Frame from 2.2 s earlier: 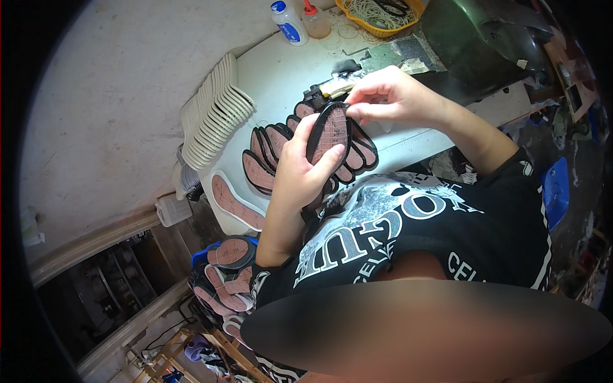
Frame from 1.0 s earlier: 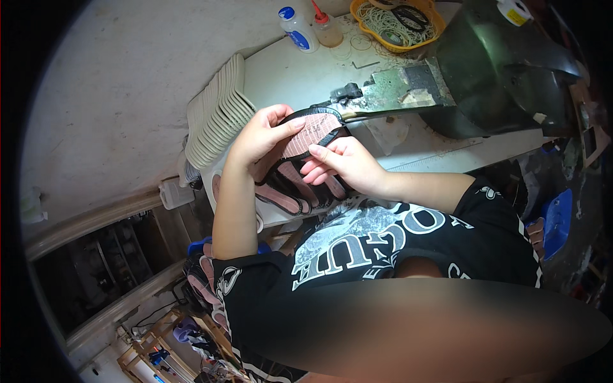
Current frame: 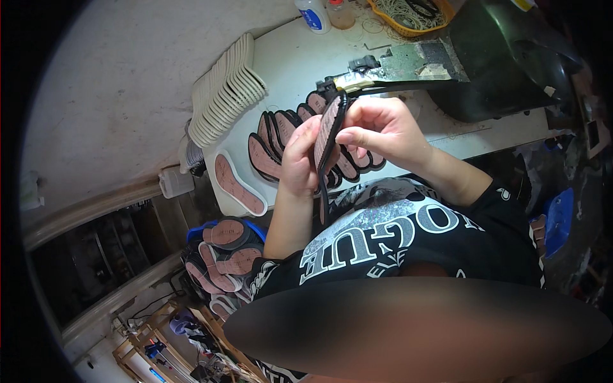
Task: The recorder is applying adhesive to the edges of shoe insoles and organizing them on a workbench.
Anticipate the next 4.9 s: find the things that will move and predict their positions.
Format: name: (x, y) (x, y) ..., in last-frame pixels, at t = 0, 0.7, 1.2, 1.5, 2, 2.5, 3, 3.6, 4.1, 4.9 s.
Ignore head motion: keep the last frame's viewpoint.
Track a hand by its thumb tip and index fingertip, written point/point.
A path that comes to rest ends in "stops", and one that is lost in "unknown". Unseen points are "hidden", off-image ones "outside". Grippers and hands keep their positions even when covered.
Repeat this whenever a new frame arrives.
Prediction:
pink insole with black trim: (327, 142) (319, 164) (281, 174) (264, 175) (252, 164) (241, 152) (270, 155) (278, 161) stops
white glue bottle with blue cap: (312, 12) (312, 12) (312, 12) (312, 12) (310, 11) (299, 25) (285, 49) (287, 42) stops
left hand: (308, 123)/(333, 127) (336, 178)/(335, 124) (289, 184)/(303, 159) (262, 177)/(277, 158) (231, 160)/(252, 130) (213, 146)/(225, 117) (238, 136)/(266, 120) (240, 140)/(279, 124) (238, 141)/(278, 123) (237, 140)/(274, 117)
right hand: (341, 138)/(346, 137) (339, 132)/(336, 116) (296, 152)/(300, 142) (266, 84)/(271, 76) (292, 17)/outside (271, 39)/(266, 15) (266, 86)/(229, 82) (269, 87)/(234, 89) (270, 85)/(236, 86) (274, 83)/(238, 81)

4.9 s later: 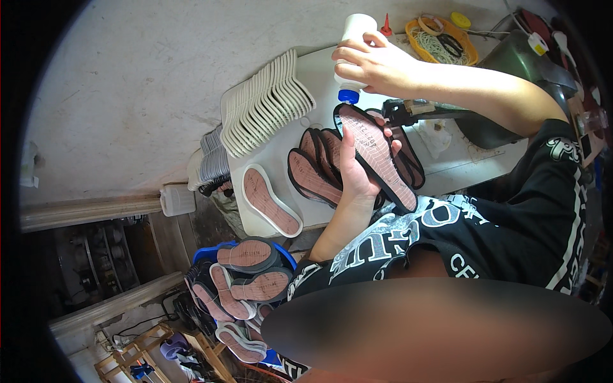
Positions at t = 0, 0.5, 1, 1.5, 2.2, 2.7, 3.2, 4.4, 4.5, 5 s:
pink insole with black trim: (374, 155) (369, 153) (365, 152) (365, 152) (366, 153) (372, 157) hidden (363, 156) (355, 154) (330, 150)
white glue bottle with blue cap: (355, 57) (352, 61) (349, 61) (347, 58) (347, 56) (352, 55) (350, 54) (350, 60) (353, 57) (347, 44)
left hand: (338, 129)/(371, 117) (333, 129)/(365, 115) (327, 127)/(358, 111) (328, 126)/(363, 116) (330, 126)/(361, 114) (334, 130)/(367, 115) unknown
right hand: (366, 87)/(342, 74) (363, 84)/(335, 69) (360, 85)/(333, 70) (357, 88)/(333, 75) (355, 85)/(332, 74) (361, 86)/(336, 74) (356, 82)/(333, 76) (349, 73)/(340, 47) (346, 64)/(341, 38) (341, 46)/(346, 27)

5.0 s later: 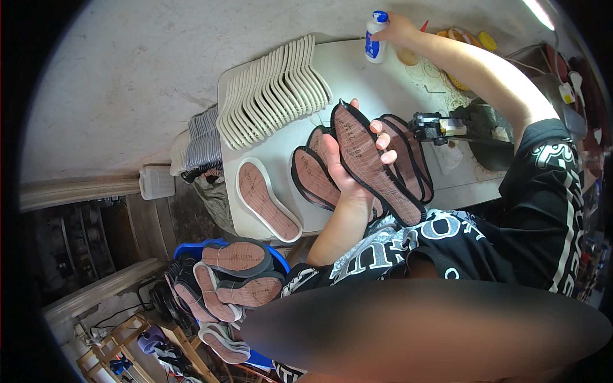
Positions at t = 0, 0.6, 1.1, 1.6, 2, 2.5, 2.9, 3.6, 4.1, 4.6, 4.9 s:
pink insole with black trim: (370, 163) (400, 182) (452, 224) (465, 238) (477, 239) (472, 238) (478, 237) (489, 238) (485, 233) (487, 234) (495, 229)
left hand: (324, 139)/(352, 104) (337, 165)/(366, 128) (407, 210)/(437, 186) (442, 225)/(465, 211) (465, 232)/(479, 219) (463, 226)/(474, 216) (469, 233)/(480, 218) (480, 236)/(491, 226) (475, 215)/(478, 196) (478, 206)/(477, 208) (485, 204)/(484, 207)
right hand: (374, 39)/(381, 20) (428, 178)/(411, 113) (489, 248)/(484, 232) (503, 237)/(488, 230) (476, 195)/(477, 205) (474, 204)/(483, 204) (486, 205)/(489, 206) (498, 216)/(498, 212) (490, 200)/(494, 197) (491, 207)/(492, 206) (500, 203)/(497, 203)

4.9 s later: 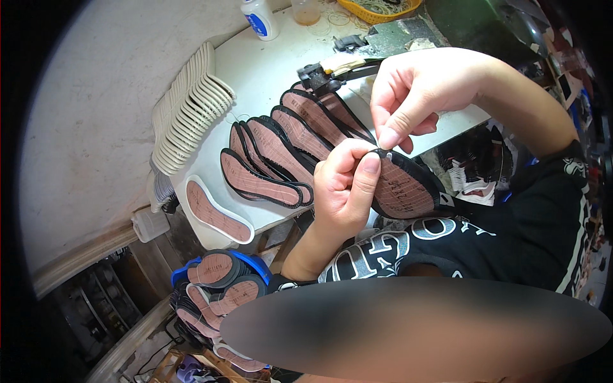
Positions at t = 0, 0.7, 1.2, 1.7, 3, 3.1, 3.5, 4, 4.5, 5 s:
pink insole with black trim: (406, 190) (421, 179) (426, 174) (425, 172) (376, 160) (374, 166) (375, 177) (392, 183) (401, 183) (384, 158)
left hand: (373, 157)/(380, 160) (387, 145)/(394, 150) (398, 143)/(401, 145) (396, 138)/(399, 144) (313, 100)/(326, 92) (294, 110)/(306, 92) (292, 154)/(294, 117) (301, 182)/(308, 166) (331, 193)/(337, 178) (333, 186)/(346, 149)
right hand: (388, 148)/(396, 148) (409, 139)/(419, 132) (414, 137)/(422, 137) (413, 134)/(418, 128) (396, 172)/(382, 169) (391, 179)/(379, 173) (395, 186)/(378, 180) (412, 190)/(393, 183) (420, 197)/(405, 185) (395, 167)/(382, 162)

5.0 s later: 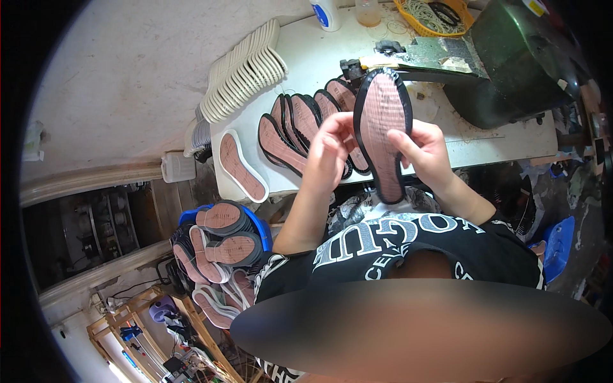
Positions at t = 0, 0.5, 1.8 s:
pink insole with black trim: (383, 132) (329, 81) (331, 153)
left hand: (334, 137)/(355, 119) (318, 78)/(323, 78) (314, 163)/(318, 155)
right hand: (390, 140)/(382, 137) (345, 84)/(331, 97) (371, 108)/(358, 115)

